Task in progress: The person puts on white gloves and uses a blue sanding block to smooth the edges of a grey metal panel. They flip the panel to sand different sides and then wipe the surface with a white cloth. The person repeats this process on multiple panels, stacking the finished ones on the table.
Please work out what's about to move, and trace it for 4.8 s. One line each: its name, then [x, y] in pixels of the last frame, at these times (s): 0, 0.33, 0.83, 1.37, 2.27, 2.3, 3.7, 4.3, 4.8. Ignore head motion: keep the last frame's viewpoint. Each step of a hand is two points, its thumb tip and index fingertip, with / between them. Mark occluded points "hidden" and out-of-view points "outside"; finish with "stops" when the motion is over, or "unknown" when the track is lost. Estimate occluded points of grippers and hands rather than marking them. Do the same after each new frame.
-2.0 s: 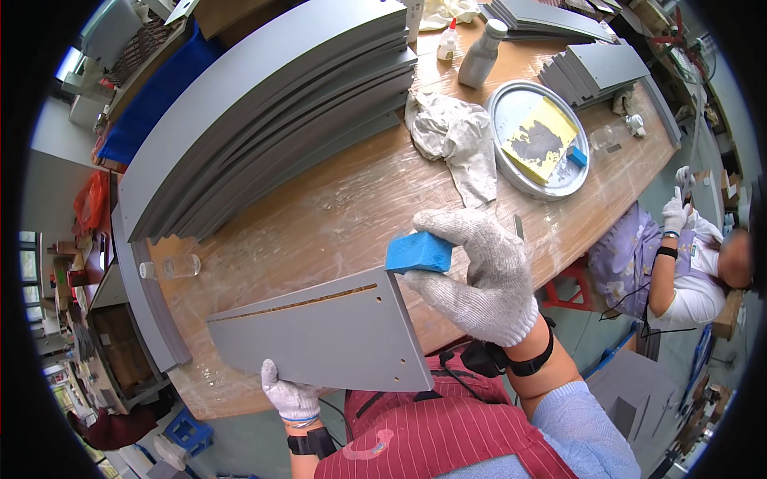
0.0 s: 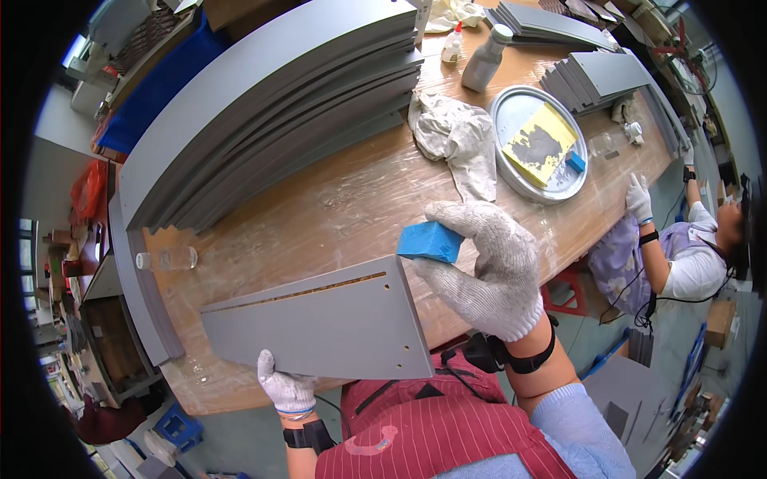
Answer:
grey panel with groove: [319, 327] [311, 317] [307, 298] [266, 319] [272, 261] [274, 260] [322, 298] [334, 316] [308, 328]
blue sanding block: [429, 242] [437, 336] [445, 348] [373, 209] [449, 287] [454, 279] [483, 180] [514, 209] [275, 452]
left hand: [262, 354]/[275, 337] [262, 346]/[272, 332] [256, 334]/[265, 320] [237, 349]/[250, 328] [241, 315]/[250, 307] [242, 315]/[251, 307] [198, 454]/[183, 372] [233, 371]/[233, 325] [234, 356]/[244, 319]
right hand: [420, 273]/[430, 223] [439, 351]/[433, 314] [442, 366]/[443, 326] [374, 224]/[383, 174] [425, 329]/[452, 265] [427, 316]/[462, 254] [498, 174]/[478, 171] [528, 222]/[519, 197] [292, 454]/[254, 448]

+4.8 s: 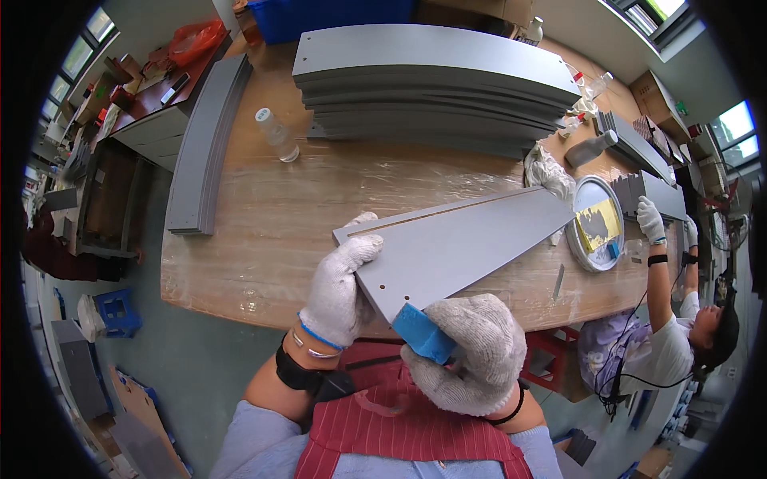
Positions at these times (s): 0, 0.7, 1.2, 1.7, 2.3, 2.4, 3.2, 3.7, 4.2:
grey panel with groove: [461, 245] [458, 236] [458, 231] [456, 233] [452, 230] [452, 228] [510, 209] [510, 230] [501, 224]
blue sanding block: [423, 333] [476, 276] [555, 229] [583, 217] [557, 228] [544, 234] [466, 227] [420, 157] [359, 195]
left hand: [369, 239]/[382, 217] [349, 240]/[362, 215] [319, 236]/[334, 220] [315, 229]/[331, 213] [311, 228]/[328, 211] [314, 226]/[329, 211] [350, 237]/[384, 232] [389, 295]/[390, 261] [386, 289]/[387, 252]
right hand: [413, 350]/[438, 309] [463, 284]/[491, 257] [548, 232]/[563, 222] [576, 216]/[587, 214] [550, 231]/[564, 222] [536, 238]/[552, 226] [446, 238]/[496, 209] [419, 173]/[445, 135] [368, 214]/[360, 158]

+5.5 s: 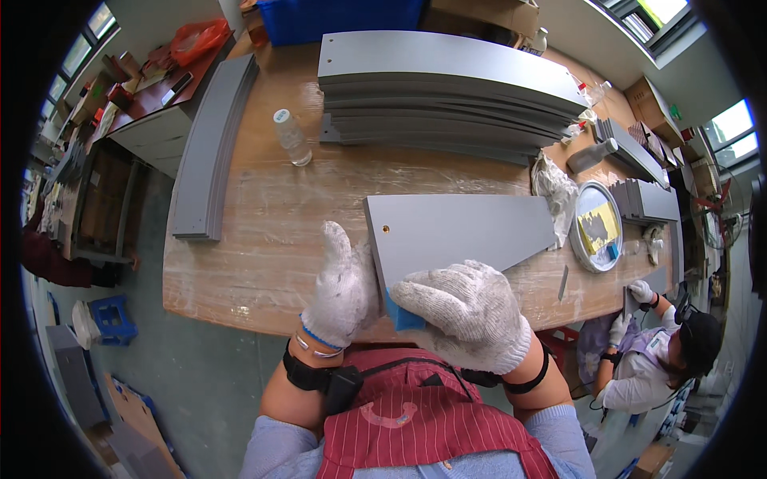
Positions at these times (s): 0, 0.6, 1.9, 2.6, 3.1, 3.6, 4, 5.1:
grey panel with groove: [467, 234] [444, 273] [444, 263] [444, 241] [425, 241] [424, 244] [429, 251] [448, 253]
blue sanding block: [406, 311] [472, 245] [482, 230] [529, 210] [544, 206] [577, 207] [572, 216] [585, 218]
left hand: [325, 221]/[411, 221] [411, 282]/[406, 248] [391, 286]/[381, 260] [338, 277]/[326, 238] [329, 270]/[304, 234] [296, 251]/[285, 218] [300, 237]/[295, 219] [330, 235]/[323, 221]
right hand: [409, 334]/[396, 295] [450, 272]/[470, 218] [475, 241]/[496, 212] [521, 216]/[540, 196] [537, 213]/[555, 194] [578, 207]/[579, 206] [575, 216]/[574, 213] [588, 218]/[585, 213]

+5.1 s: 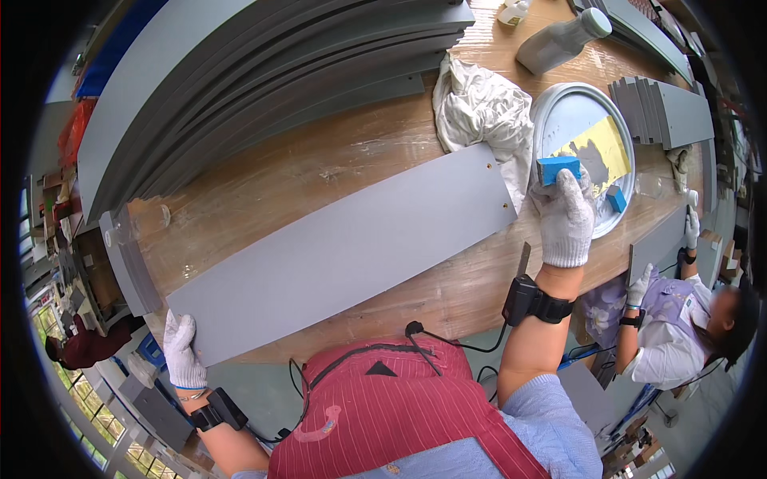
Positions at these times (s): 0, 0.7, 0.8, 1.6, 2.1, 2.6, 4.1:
blue sanding block: [558, 170] [519, 159] [523, 158] [514, 210] [531, 230] [540, 231] [601, 190]
left hand: [189, 316]/[186, 296] [184, 319]/[176, 295] [185, 320]/[176, 296] [190, 307]/[192, 289] [197, 299]/[203, 287] stops
right hand: [563, 174]/[559, 159] [522, 162]/[520, 145] [524, 160]/[527, 145] [510, 213]/[520, 200] [527, 234]/[544, 221] [529, 233]/[549, 218] [590, 189]/[608, 182]

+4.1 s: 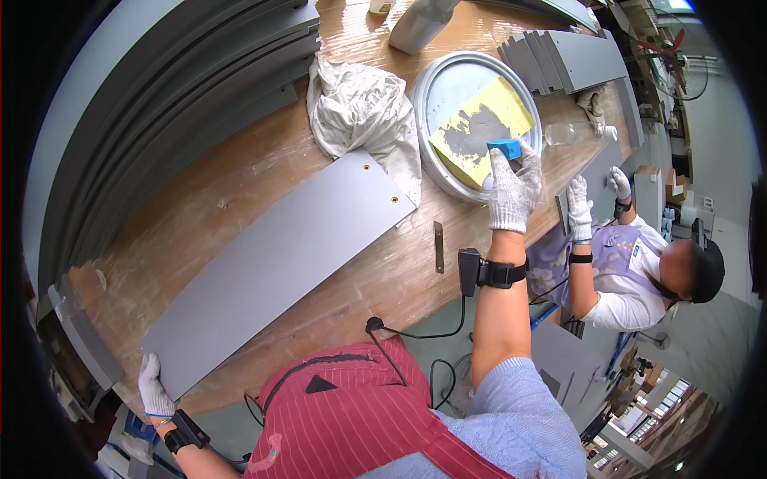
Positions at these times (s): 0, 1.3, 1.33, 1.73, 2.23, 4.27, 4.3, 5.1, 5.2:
grey panel with groove: [273, 266] [278, 270] [279, 270] [277, 271] [277, 270] [202, 336] [201, 341] [184, 371] [189, 360]
blue sanding block: [503, 150] [444, 204] [445, 206] [437, 209] [445, 204] [259, 351] [250, 361] [180, 448] [193, 442]
left hand: [152, 354]/[154, 341] [157, 358]/[159, 346] [158, 358]/[160, 345] [154, 357]/[156, 344] [155, 358]/[158, 345] [147, 368]/[147, 342] [147, 368]/[147, 343] [150, 379]/[155, 355] [151, 376]/[155, 351]
right hand: [491, 152]/[510, 140] [439, 213]/[458, 185] [436, 218]/[454, 191] [431, 219]/[444, 193] [436, 214]/[452, 190] [255, 357]/[263, 344] [248, 365]/[252, 354] [194, 444]/[168, 455] [202, 435]/[179, 449]

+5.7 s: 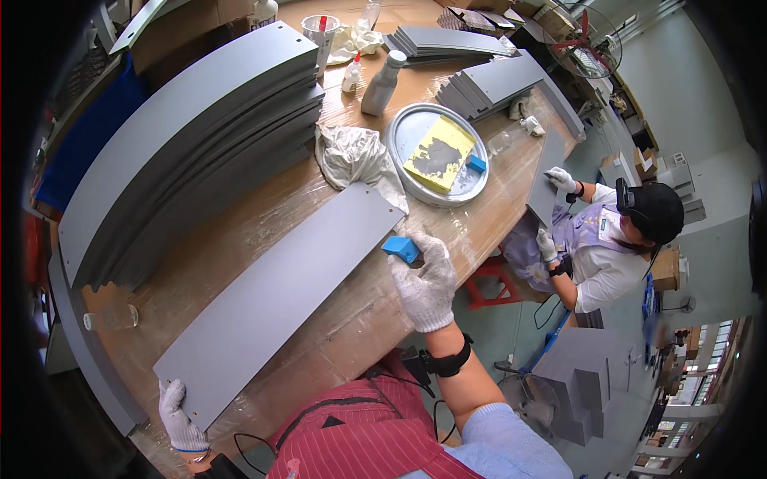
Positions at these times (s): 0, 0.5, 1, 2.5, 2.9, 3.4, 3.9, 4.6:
grey panel with groove: [278, 293] [281, 312] [268, 342] [224, 358] [249, 330] [236, 363] [275, 290] [267, 301]
blue sanding block: [400, 249] [433, 179] stops
white cloth: [357, 159] [357, 159] [347, 164] [256, 305] [200, 421] [259, 316] [201, 343] [210, 384]
left hand: [178, 386]/[170, 358] [176, 416]/[162, 393] [182, 452]/[172, 434] [155, 426]/[148, 395] [173, 423]/[182, 401] [185, 434]/[172, 403] [193, 449]/[186, 427] [165, 442]/[164, 417]
right hand: [392, 256]/[410, 232] [429, 185]/[437, 167] [349, 191]/[347, 177] [281, 329]/[257, 303] [218, 441]/[198, 431] [276, 318]/[260, 315] [205, 372]/[181, 348] [237, 411]/[199, 382]

